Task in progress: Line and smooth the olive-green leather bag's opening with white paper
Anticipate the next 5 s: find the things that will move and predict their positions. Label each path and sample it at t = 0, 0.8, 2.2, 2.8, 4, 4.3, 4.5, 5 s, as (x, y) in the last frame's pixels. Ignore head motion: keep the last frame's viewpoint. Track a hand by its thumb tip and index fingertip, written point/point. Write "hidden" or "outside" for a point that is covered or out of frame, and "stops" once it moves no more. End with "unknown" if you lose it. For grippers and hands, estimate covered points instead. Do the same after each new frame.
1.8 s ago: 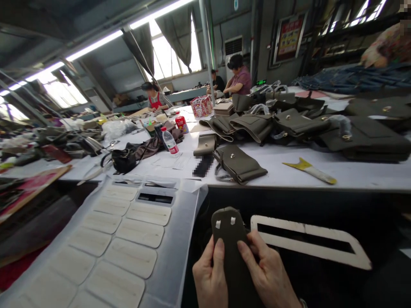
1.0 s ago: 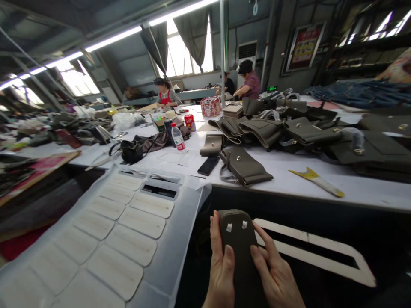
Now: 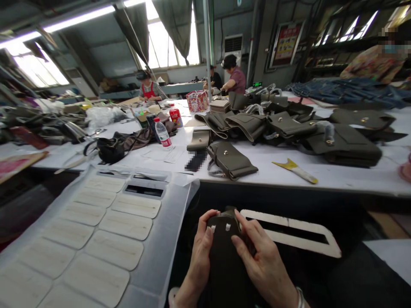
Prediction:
olive-green leather bag with metal studs: (226, 261) (223, 262) (219, 265) (218, 267) (222, 272) (223, 275) (224, 278) (224, 274)
left hand: (209, 224)/(215, 214) (207, 225)/(224, 222) (222, 237)/(228, 224) (223, 238)/(231, 223) (231, 242)/(241, 225) (233, 245)/(244, 227) (234, 247)/(246, 229) (231, 250)/(243, 229)
right hand: (237, 236)/(234, 213) (239, 254)/(224, 251) (233, 238)/(222, 242) (240, 249)/(226, 245) (249, 268)/(238, 272) (252, 272)/(243, 278) (254, 282)/(247, 287) (250, 247)/(244, 259)

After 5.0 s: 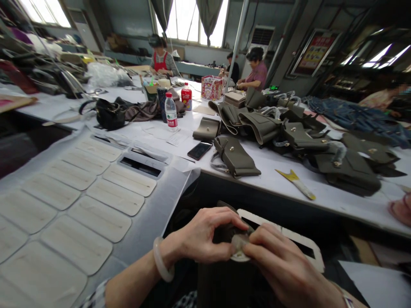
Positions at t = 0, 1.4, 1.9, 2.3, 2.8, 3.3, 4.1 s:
olive-green leather bag with metal studs: (223, 272) (234, 271) (235, 277) (234, 276) (226, 256) (226, 253) (225, 251)
left hand: (232, 249)/(249, 231) (239, 242)/(252, 233) (238, 242)/(252, 231) (238, 239)/(247, 227) (224, 227)/(231, 218) (226, 225)/(228, 216) (224, 212)/(224, 213)

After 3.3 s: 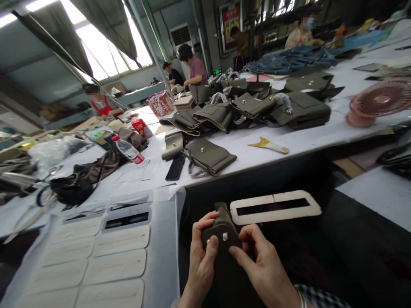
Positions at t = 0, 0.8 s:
left hand: (212, 234)/(213, 223) (207, 222)/(212, 221)
right hand: (234, 245)/(239, 247) (225, 229)/(230, 231)

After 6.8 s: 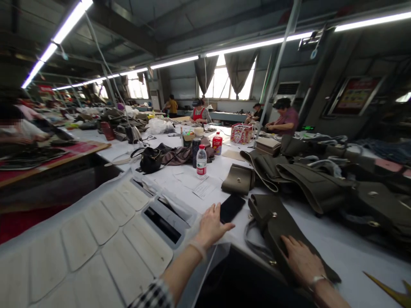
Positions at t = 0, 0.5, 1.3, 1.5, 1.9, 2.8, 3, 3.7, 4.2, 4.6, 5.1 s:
black smartphone: (231, 209) (234, 206) outside outside outside outside outside outside outside outside outside
left hand: (231, 226)/(219, 205) (239, 218)/(228, 200) outside outside outside outside outside outside outside outside unknown
right hand: (282, 247)/(282, 238) (296, 285)/(283, 266) outside outside unknown

